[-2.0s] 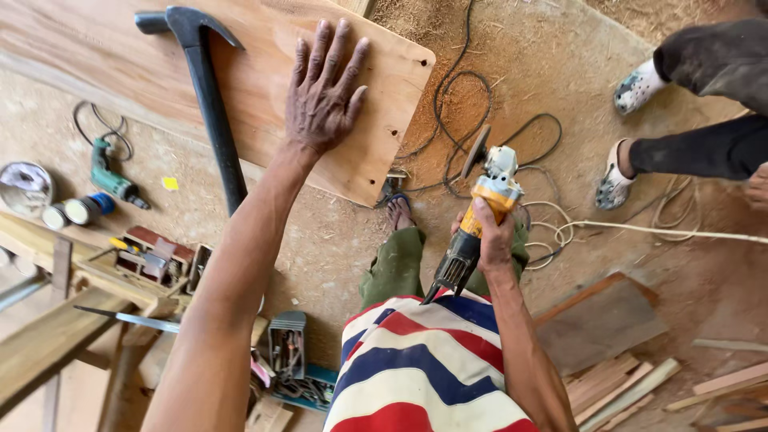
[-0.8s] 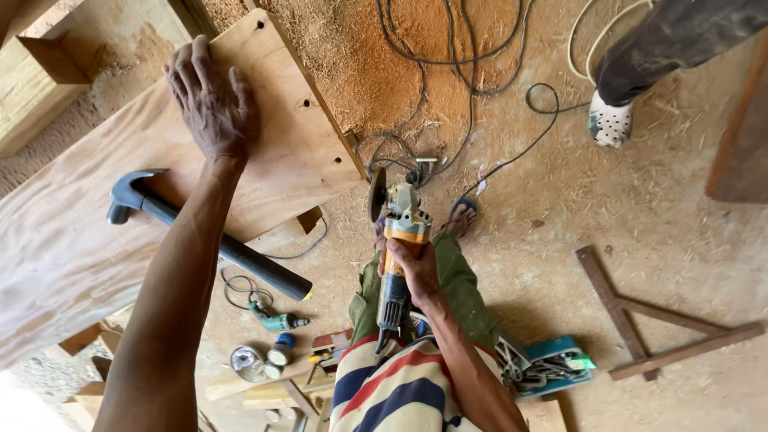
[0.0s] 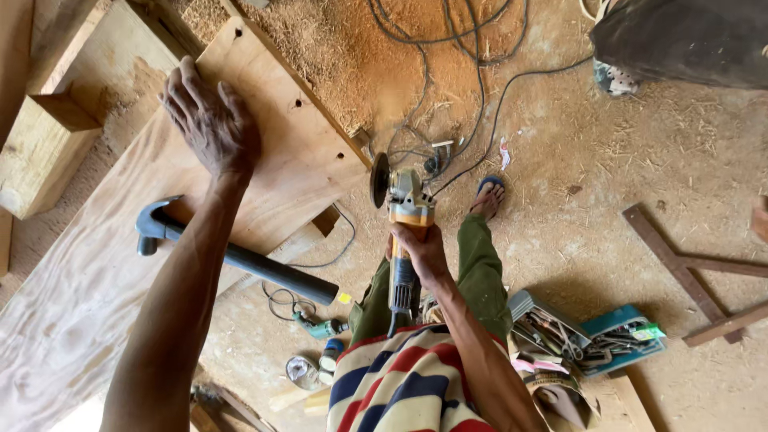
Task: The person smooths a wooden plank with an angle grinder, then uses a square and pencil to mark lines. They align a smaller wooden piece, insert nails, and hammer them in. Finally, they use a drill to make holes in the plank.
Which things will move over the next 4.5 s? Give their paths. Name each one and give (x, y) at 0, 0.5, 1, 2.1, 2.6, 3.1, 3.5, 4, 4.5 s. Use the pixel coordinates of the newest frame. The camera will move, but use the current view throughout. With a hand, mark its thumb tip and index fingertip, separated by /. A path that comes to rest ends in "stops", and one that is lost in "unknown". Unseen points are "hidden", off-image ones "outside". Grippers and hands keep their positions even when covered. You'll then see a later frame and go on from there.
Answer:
orange and black angle grinder: (409, 230) (408, 237) (441, 244) (466, 86) (429, 47) (441, 89) (392, 47) outside (425, 104)
left hand: (226, 83)/(186, 58) (226, 89)/(185, 63) (228, 87)/(189, 61) (230, 75)/(206, 55) (248, 152)/(210, 153) (252, 160)/(229, 163) (251, 163)/(212, 163) (255, 166)/(216, 164) (250, 165)/(221, 167)
right hand: (396, 231)/(392, 230) (392, 232)/(390, 229) (430, 241)/(425, 234) (451, 112)/(457, 95) (442, 82)/(406, 34) (450, 115)/(411, 77) (406, 74)/(366, 38) outside (451, 112)/(395, 87)

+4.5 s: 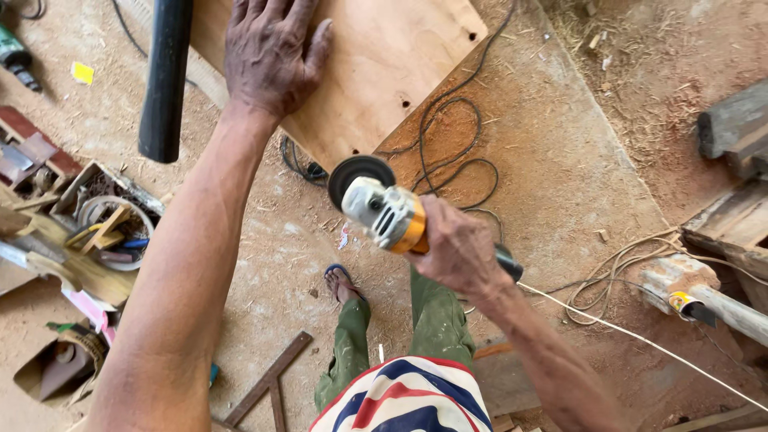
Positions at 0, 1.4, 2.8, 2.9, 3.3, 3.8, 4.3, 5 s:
orange and black angle grinder: (409, 226) (482, 148) (549, 94) (546, 93) outside (615, 123) outside (572, 145)
left hand: (324, 26)/outside (314, 28)/outside (317, 40)/outside (316, 40)/outside (314, 26)/outside (327, 30)/outside (326, 33)/outside (315, 47)/outside
right hand: (405, 248)/(422, 199) (453, 147)/(485, 119) (525, 117)/(521, 87) (527, 113)/(524, 88) outside (584, 123)/(589, 137) outside (551, 137)/(545, 148)

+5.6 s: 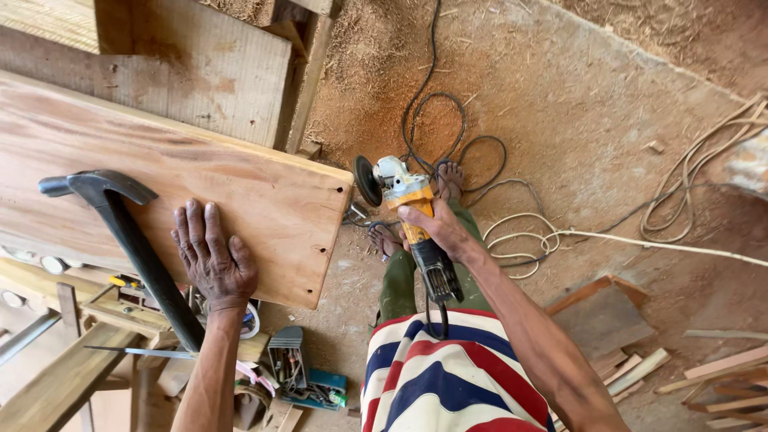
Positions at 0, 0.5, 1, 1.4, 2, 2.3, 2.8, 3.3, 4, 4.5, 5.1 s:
orange and black angle grinder: (415, 217) (398, 238) (431, 196) (426, 174) (446, 302) (389, 353) outside outside (353, 410) (420, 299) (446, 188)
left hand: (234, 237)/(210, 206) (232, 236)/(207, 205) (237, 237)/(212, 207) (239, 232)/(215, 201) (503, 365)/(499, 354) (454, 401)/(440, 391) outside unknown
right hand: (403, 214)/(398, 215) (384, 234)/(377, 231) (416, 198)/(417, 197) (420, 170)/(422, 173) (461, 222)/(459, 238) (380, 317)/(386, 314) outside (319, 338)/(327, 313) (539, 398)/(545, 404) (586, 311)/(582, 304) (699, 169)/(685, 163)

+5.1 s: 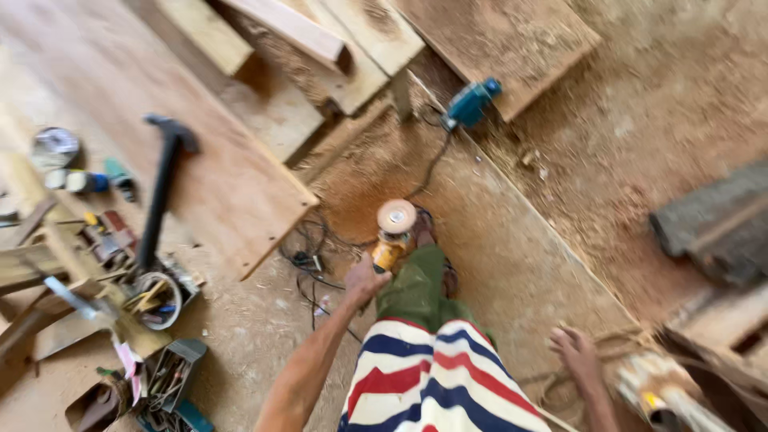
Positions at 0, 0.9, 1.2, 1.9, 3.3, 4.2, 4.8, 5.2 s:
orange and black angle grinder: (386, 253) (420, 164) (420, 164) (402, 164) (402, 164) hidden hidden hidden
left hand: (393, 273)/(370, 261) (425, 177)/(410, 174) (428, 171)/(404, 163) (399, 306)/(392, 317) (257, 314)/(260, 311) (138, 81)/(106, 67) (151, 92)/(122, 78) (145, 85)/(115, 71)
right hand: (555, 326)/(553, 322) (474, 335)/(508, 302) (477, 336)/(509, 302) (489, 252)/(501, 234) (353, 186)/(361, 169) outside outside unknown

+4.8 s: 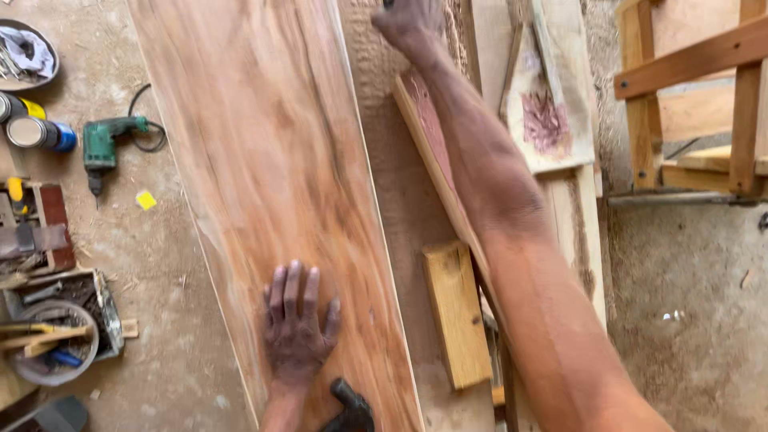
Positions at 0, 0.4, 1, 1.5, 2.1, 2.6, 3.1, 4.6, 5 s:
black claw hammer: (348, 410) (348, 410) (348, 410) (348, 410) (301, 429) (312, 357) (297, 343) stops
long wide wooden plank with holes: (276, 192) (276, 192) (276, 192) (276, 192) (276, 192) (276, 192) (276, 192) (323, 178) (302, 140)
metal try square: (389, 5) (443, 204) outside outside outside outside (339, 412) (318, 216) (318, 216)
left hand: (336, 301)/(314, 270) (333, 286)/(311, 257) outside outside outside/(233, 426) (323, 405)/(299, 382) outside outside (368, 1)/outside

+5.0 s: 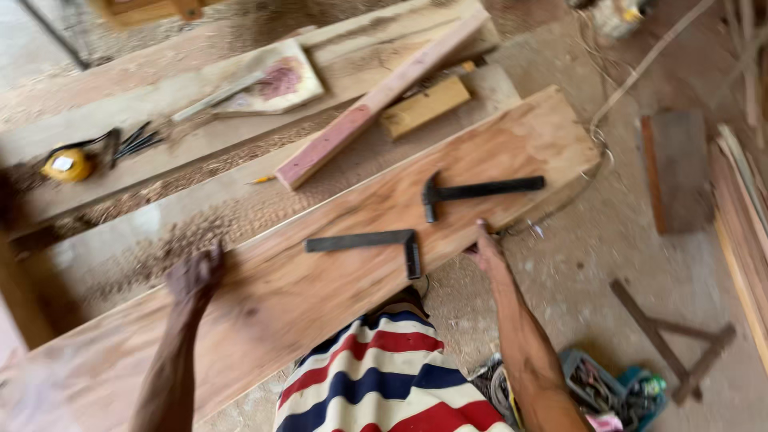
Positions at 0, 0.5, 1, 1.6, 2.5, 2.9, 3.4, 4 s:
long wide wooden plank with holes: (318, 276) (290, 302) (356, 251) stops
metal try square: (378, 239) (378, 239) (378, 239) (312, 291) (310, 300) (488, 120) (520, 195) (525, 203)
yellow pencil: (262, 180) (262, 180) (270, 183) hidden hidden (584, 354) (522, 365) (531, 242)
left hand: (221, 243)/(205, 241) (151, 278)/(145, 277) (264, 184)/(264, 173) (317, 286)/(310, 291) (331, 285)/(317, 297) (463, 114)/(466, 110) (537, 172)/(552, 169) (537, 182)/(547, 179)
right hand: (475, 208)/(468, 216) (443, 253)/(436, 258) (423, 284)/(433, 291) (343, 291)/(337, 270) (563, 236)/(556, 243) (601, 341)/(593, 345) (539, 362)/(533, 362) (546, 238)/(549, 235)

